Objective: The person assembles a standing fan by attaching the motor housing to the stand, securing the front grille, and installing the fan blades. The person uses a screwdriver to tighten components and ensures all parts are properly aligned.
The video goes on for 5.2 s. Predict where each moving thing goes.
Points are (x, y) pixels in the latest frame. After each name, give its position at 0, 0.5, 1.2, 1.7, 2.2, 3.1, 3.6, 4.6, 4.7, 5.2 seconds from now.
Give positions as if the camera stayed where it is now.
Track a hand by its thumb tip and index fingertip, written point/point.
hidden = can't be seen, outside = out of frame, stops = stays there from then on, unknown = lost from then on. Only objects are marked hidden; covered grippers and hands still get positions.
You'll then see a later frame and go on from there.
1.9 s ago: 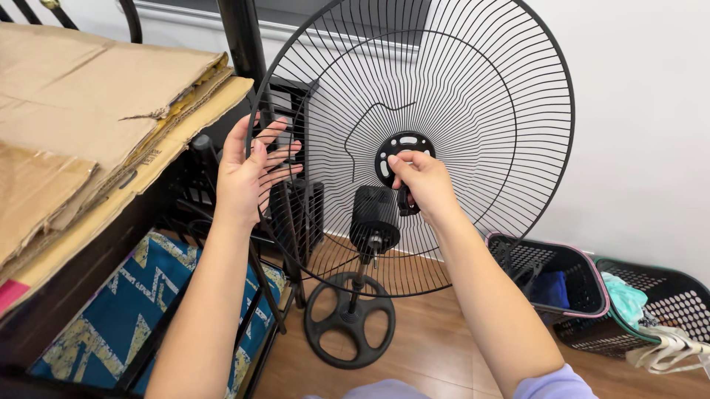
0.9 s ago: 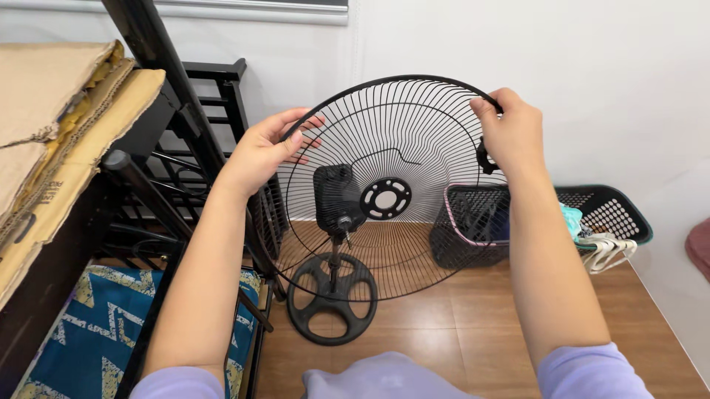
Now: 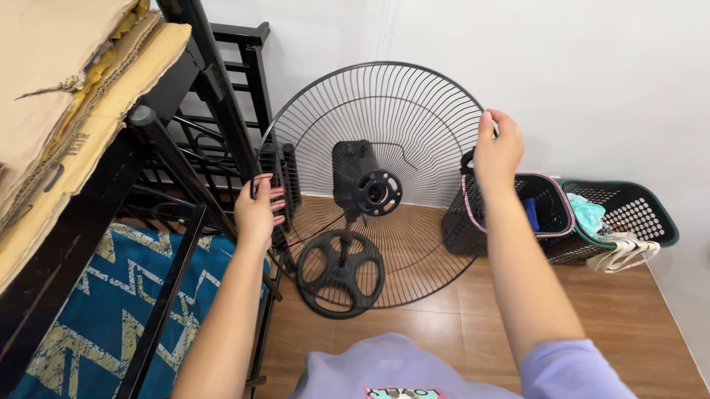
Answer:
round black wire fan grille: (375, 186) (373, 184) (368, 199) (376, 215) (375, 224) (377, 217) (373, 201) (374, 192) stops
black plastic lock nut: (468, 163) (414, 189) hidden hidden hidden hidden hidden hidden hidden hidden
left hand: (265, 178)/(271, 177) (259, 189)/(267, 189) (260, 197)/(264, 195) (268, 218)/(269, 208) (277, 233)/(280, 224) (286, 224)/(267, 202) (277, 204)/(279, 200) (282, 198)/(284, 197) stops
right hand: (486, 109)/(491, 107) (426, 183)/(422, 169) (480, 183)/(502, 173) (485, 206)/(490, 215) (477, 216)/(479, 220) (473, 217)/(475, 218) (473, 191)/(472, 195) (473, 172)/(467, 178) stops

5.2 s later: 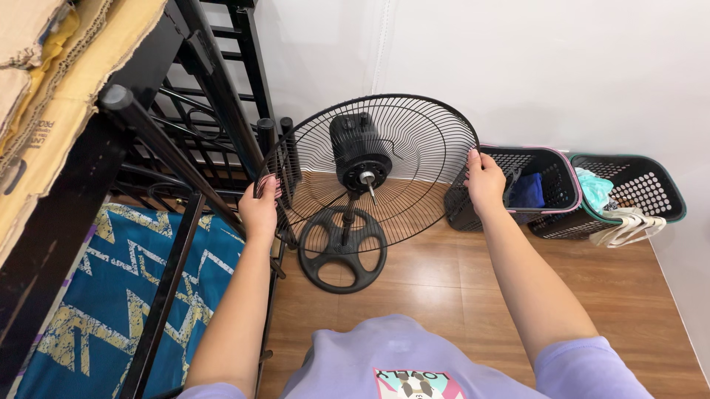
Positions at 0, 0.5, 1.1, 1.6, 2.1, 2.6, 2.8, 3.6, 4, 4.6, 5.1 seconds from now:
round black wire fan grille: (368, 174) (368, 172) (370, 171) (373, 172) (375, 168) (377, 167) (378, 169) (384, 166) (384, 160) (383, 169) (381, 170)
left hand: (272, 179)/(274, 177) (284, 172)/(260, 144) (304, 145)/(292, 114) (291, 146)/(293, 129) (292, 145)/(293, 130) (289, 154)/(289, 140) (291, 153)/(289, 138) (291, 159)/(298, 135) (290, 158)/(296, 133) stops
right hand: (472, 151)/(466, 157) (472, 150)/(468, 160) (473, 151)/(471, 158) (471, 151)/(477, 145) (384, 193)/(384, 192) (372, 189)/(380, 177) (373, 190)/(381, 177) (364, 212)/(381, 184) (351, 202)/(377, 179) (351, 212)/(379, 184) (355, 212)/(378, 186)

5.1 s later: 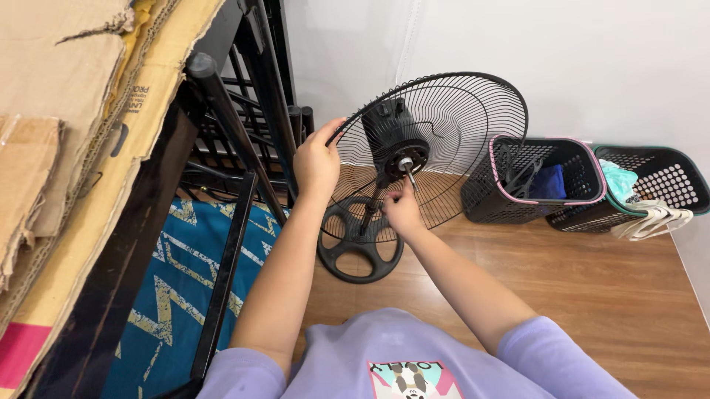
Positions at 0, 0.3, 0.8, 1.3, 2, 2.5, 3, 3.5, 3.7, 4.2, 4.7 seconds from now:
black plastic lock nut: hidden hidden hidden hidden (380, 210) (417, 216) (423, 193) (416, 167) (412, 164) stops
right hand: (387, 199)/(409, 174) (418, 191)/(436, 164) (416, 180)/(429, 156) (407, 186)/(409, 174) (376, 190)/(405, 172) (420, 204)/(419, 204) (438, 187)/(430, 188) (407, 170)/(427, 164) (400, 166)/(425, 163) stops

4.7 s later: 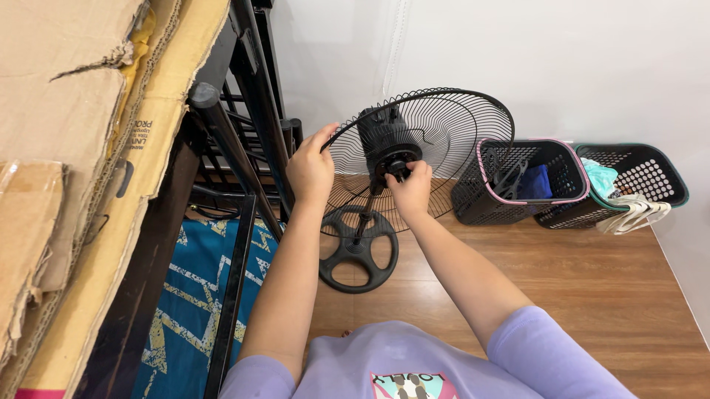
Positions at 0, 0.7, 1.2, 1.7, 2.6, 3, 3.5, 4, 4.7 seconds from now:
right hand: (388, 177)/(410, 165) (389, 181)/(414, 163) (387, 177)/(410, 163) (386, 173)/(408, 164) (393, 162)/(403, 170) (383, 178)/(400, 163) (405, 164)/(396, 177) (388, 166)/(405, 172) (404, 162)/(393, 178)

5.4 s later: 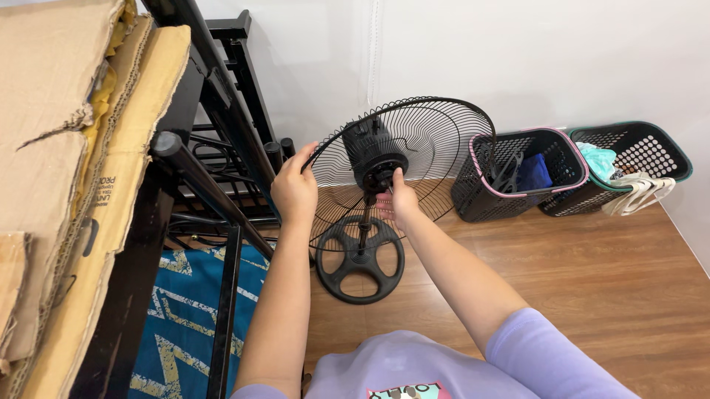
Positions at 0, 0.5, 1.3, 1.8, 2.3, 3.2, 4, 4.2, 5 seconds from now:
right hand: (398, 169)/(385, 185) (400, 173)/(393, 183) (397, 168)/(395, 181) (376, 183)/(401, 172) (398, 172)/(397, 185) (376, 179)/(406, 172) (377, 182)/(400, 176) (388, 174)/(392, 185) (397, 172)/(385, 193)

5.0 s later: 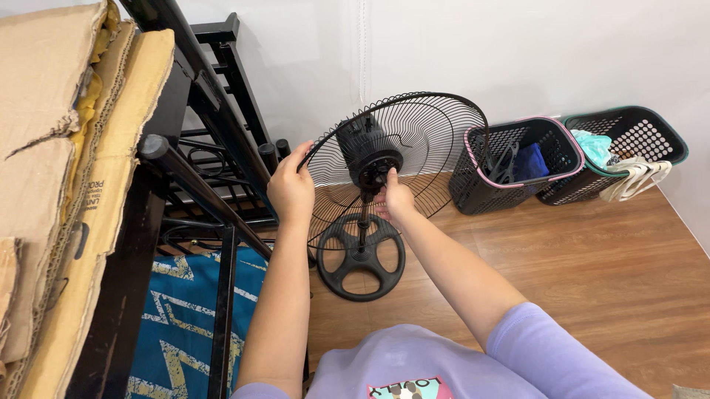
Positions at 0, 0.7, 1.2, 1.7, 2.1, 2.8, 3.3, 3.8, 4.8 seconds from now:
round black wire fan grille: (389, 166) (390, 167) (390, 167) (389, 166) (390, 166) (391, 166) (393, 166) (393, 169) (375, 170)
left hand: (305, 159)/(308, 141) (304, 159)/(307, 141) (304, 160)/(307, 141) (304, 159)/(308, 140) (305, 160)/(309, 141) (306, 159)/(309, 141) (306, 160)/(310, 142) (312, 163)/(309, 144) (348, 170)/(379, 177)
right hand: (391, 168)/(380, 190) (383, 171)/(378, 188) (384, 169)/(380, 186) (376, 169)/(396, 173) (367, 173)/(392, 175) (372, 171)/(387, 181) (383, 164)/(377, 186) (391, 166)/(377, 188) (387, 195)/(385, 200)

